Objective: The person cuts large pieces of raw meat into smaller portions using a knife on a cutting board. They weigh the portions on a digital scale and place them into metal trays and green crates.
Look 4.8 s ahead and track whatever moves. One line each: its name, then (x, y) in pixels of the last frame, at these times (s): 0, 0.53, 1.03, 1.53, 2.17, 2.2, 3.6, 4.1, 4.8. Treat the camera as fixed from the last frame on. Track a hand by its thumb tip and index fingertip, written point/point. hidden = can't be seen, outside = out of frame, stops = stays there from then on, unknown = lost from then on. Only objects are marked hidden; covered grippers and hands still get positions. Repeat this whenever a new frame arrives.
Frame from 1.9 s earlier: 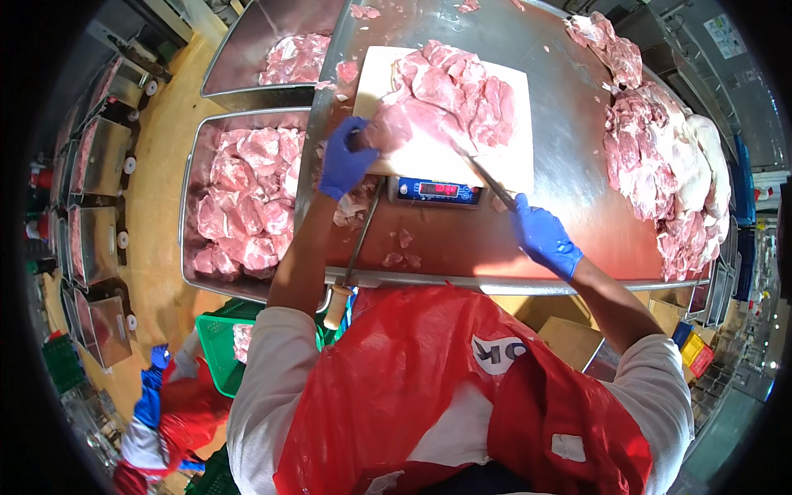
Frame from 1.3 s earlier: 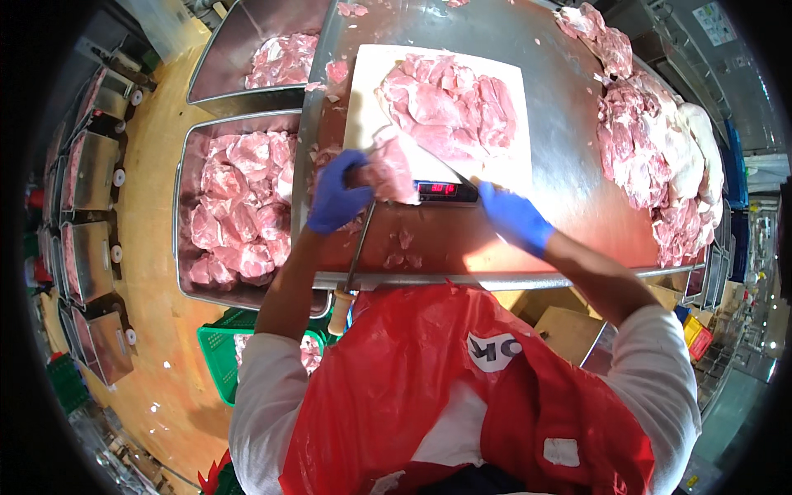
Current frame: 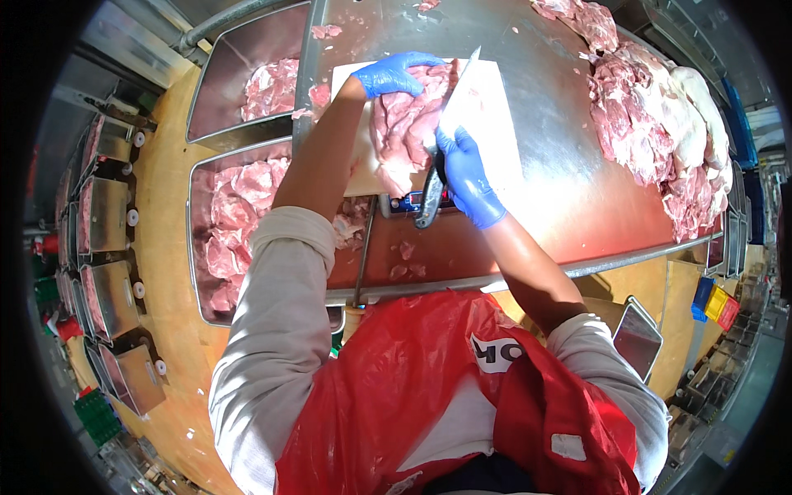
large butcher knife with black handle: (447, 130) (489, 125) (473, 102) (426, 128) (443, 137) (433, 134) (405, 139) (395, 137) (464, 183)
large piece of raw pink meat: (411, 121) (420, 113) (420, 113) (420, 106) (420, 109) (418, 104) (424, 99) (423, 101) (419, 102)
small meat trimming: hidden hidden hidden hidden hidden hidden (407, 167) (378, 170) (247, 64)
left hand: (417, 89)/(441, 61) (436, 196)/(410, 155) (374, 160)/(343, 138) (437, 172)/(415, 161) (440, 174)/(427, 148) (438, 174)/(426, 150) (420, 176)/(405, 165) (389, 176)/(376, 164) (224, 62)/(215, 57)
right hand: (439, 127)/(432, 124) (502, 151)/(504, 151) (496, 121)/(494, 114) (458, 145)/(453, 127) (476, 156)/(475, 143) (464, 153)/(464, 139) (437, 153)/(438, 142) (417, 157)/(421, 157) (479, 211)/(484, 199)

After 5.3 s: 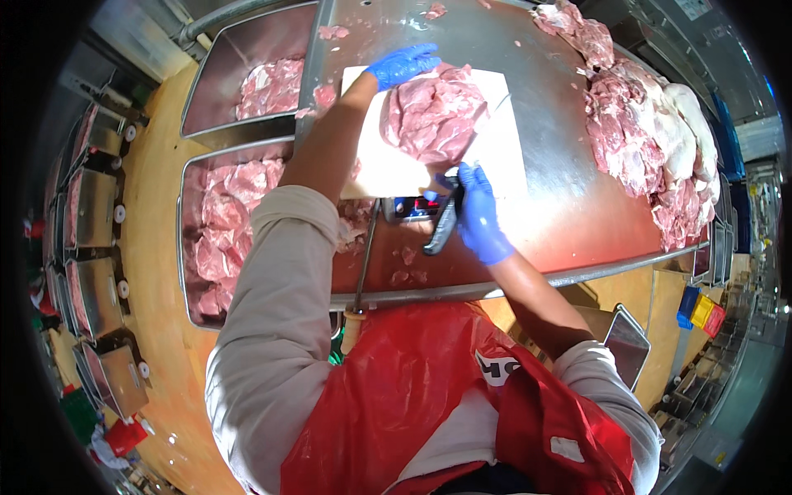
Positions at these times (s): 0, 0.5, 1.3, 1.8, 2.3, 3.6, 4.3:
large butcher knife with black handle: (460, 177) (497, 101) (433, 144) (471, 115) (427, 125) (457, 159) (469, 225)
large piece of raw pink meat: (433, 114) (445, 126) (446, 124) (442, 125) (452, 122) (447, 129) (446, 134)
left hand: (435, 60)/(438, 52) (416, 130)/(399, 114) (356, 170)/(348, 162) (410, 123)/(409, 92) (400, 147)/(396, 139) (398, 144)/(390, 141) (375, 148)/(368, 148)
right hand: (463, 166)/(456, 165) (488, 97)/(482, 103) (434, 165)/(440, 160) (464, 120)/(465, 124) (430, 139)/(438, 140) (465, 194)/(473, 180) (488, 244)/(488, 236)

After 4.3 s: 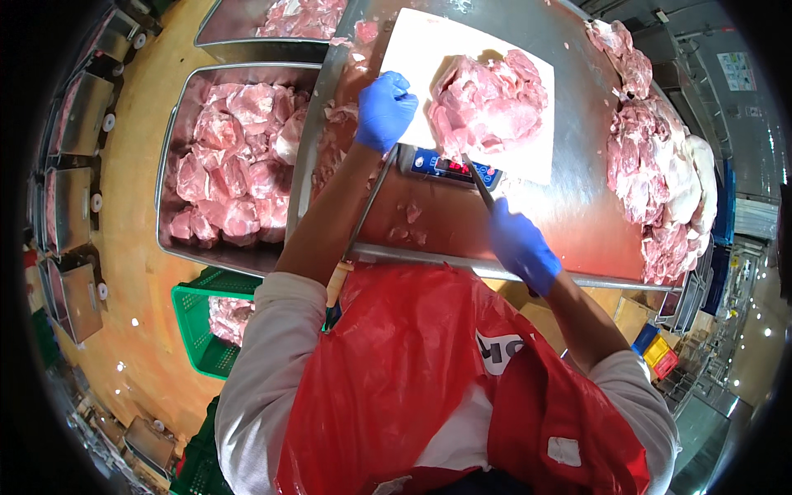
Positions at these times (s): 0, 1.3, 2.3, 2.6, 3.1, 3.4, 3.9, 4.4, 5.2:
large butcher knife with black handle: (486, 197) (566, 167) (581, 111) (498, 112) (497, 152) (534, 160) (488, 158) (572, 115) (534, 97)
large piece of raw pink meat: (489, 103) (489, 103) (504, 95) (497, 87) (495, 90) (491, 89) (493, 88) (493, 88) (474, 100)
left hand: (412, 94)/(405, 92) (452, 166)/(453, 155) (499, 138)/(464, 60) (456, 123)/(449, 78) (456, 134)/(457, 127) (425, 133)/(428, 125) (425, 121)/(426, 117) (429, 23)/(425, 18) (473, 48)/(487, 41)
right hand: (501, 221)/(502, 213) (556, 178)/(558, 180) (572, 124)/(564, 128) (500, 131)/(507, 129) (512, 175)/(515, 167) (553, 192)/(554, 174) (507, 188)/(509, 181) (569, 114)/(557, 110) (530, 101)/(519, 91)

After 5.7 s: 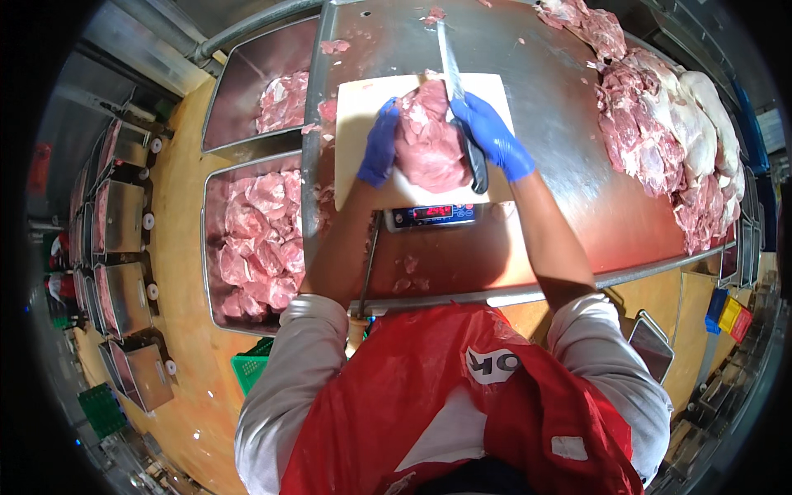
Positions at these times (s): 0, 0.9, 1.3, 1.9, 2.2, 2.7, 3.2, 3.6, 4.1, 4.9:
large butcher knife with black handle: (457, 99) (515, 94) (465, 85) (408, 125) (424, 189) (501, 115) (437, 87) (503, 131) (450, 179) (542, 153)
large piece of raw pink meat: (431, 136) (448, 122) (441, 125) (442, 117) (430, 130) (420, 128) (429, 133) (435, 144) (432, 132) (432, 132)
left hand: (393, 110)/(400, 99) (362, 121)/(368, 106) (413, 140)/(391, 113) (384, 133)/(378, 133) (364, 133)/(368, 137) (201, 103)/(202, 102) (408, 128)/(379, 114) (417, 93)/(420, 72) (452, 250)/(454, 244) (442, 233)/(441, 218)
right hand: (451, 99)/(443, 99) (508, 91)/(494, 90) (462, 91)/(460, 99) (407, 137)/(421, 137) (431, 205)/(435, 193) (492, 118)/(492, 132) (434, 91)/(429, 101) (496, 141)/(485, 143) (475, 184)/(470, 178) (566, 160)/(565, 153)

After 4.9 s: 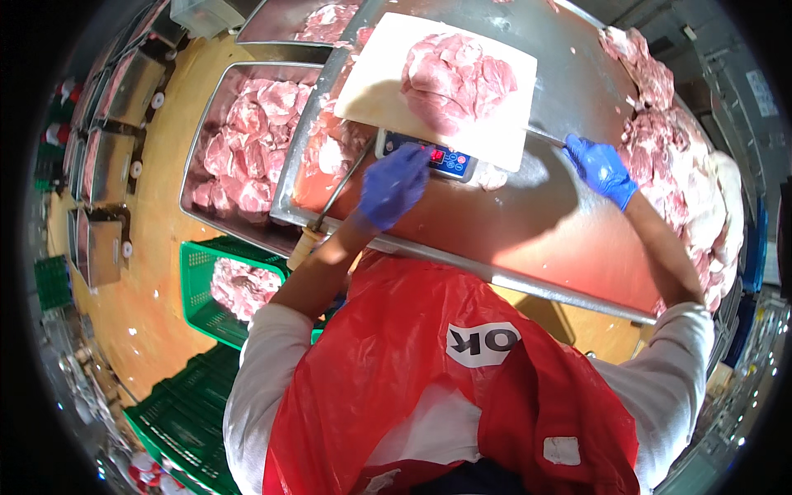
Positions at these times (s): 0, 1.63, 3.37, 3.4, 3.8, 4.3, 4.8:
large butcher knife with black handle: (551, 139) (554, 113) (523, 100) (522, 97) (475, 66) (553, 95) (486, 59)
large piece of raw pink meat: (458, 82) (458, 82) (420, 81) (416, 80) (436, 71) (432, 75) (443, 70)
left hand: (425, 168)/(430, 152) (263, 0)/outside (368, 61)/(371, 40) (362, 60)/(365, 44) (418, 59)/(403, 41) (301, 32)/(310, 30) (423, 60)/(406, 36)
right hand: (572, 154)/(573, 147) (545, 132)/(540, 137) (515, 100)/(499, 100) (521, 100)/(505, 99) (474, 70)/(464, 76) (553, 85)/(539, 83) (485, 63)/(476, 69)

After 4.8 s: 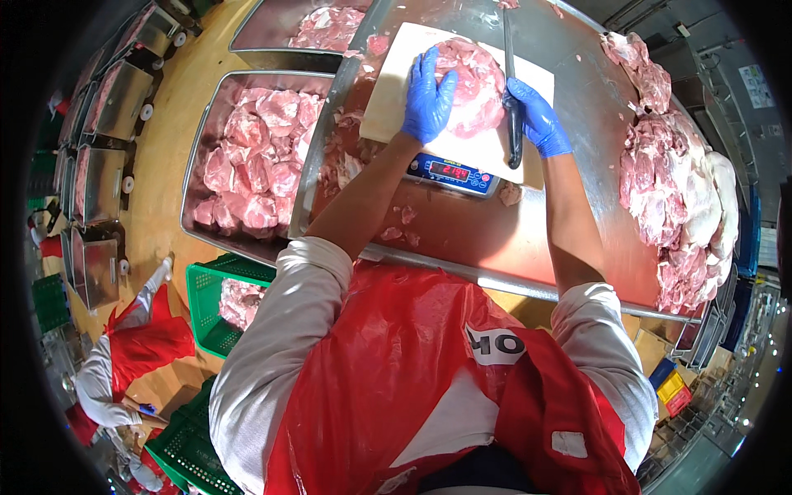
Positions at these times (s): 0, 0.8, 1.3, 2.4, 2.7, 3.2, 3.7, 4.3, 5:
large butcher knife with black handle: (511, 77) (528, 109) (277, 27) (629, 230) (536, 268) (545, 267) (554, 267) (610, 231) (668, 187)
large piece of raw pink meat: (468, 87) (477, 104) (235, 76) hidden hidden hidden hidden hidden hidden
honing steel with wooden handle: hidden hidden hidden (344, 259) (421, 243) (618, 233) (597, 183) (614, 250) (552, 217)
left hand: (452, 78)/(433, 50) (470, 99)/(444, 68) (186, 91)/(163, 103) (352, 299)/(343, 302) (389, 289)/(383, 289) (576, 246)/(582, 238) (540, 233)/(530, 237) (566, 305)/(563, 305) (511, 221)/(508, 226)
right hand: (510, 81)/(501, 87) (538, 102)/(515, 97) (275, 30)/(273, 36) (617, 238)/(613, 237) (543, 274)/(547, 272) (608, 255)/(609, 254) (558, 279)/(558, 274) (622, 262)/(644, 250) (661, 186)/(657, 176)

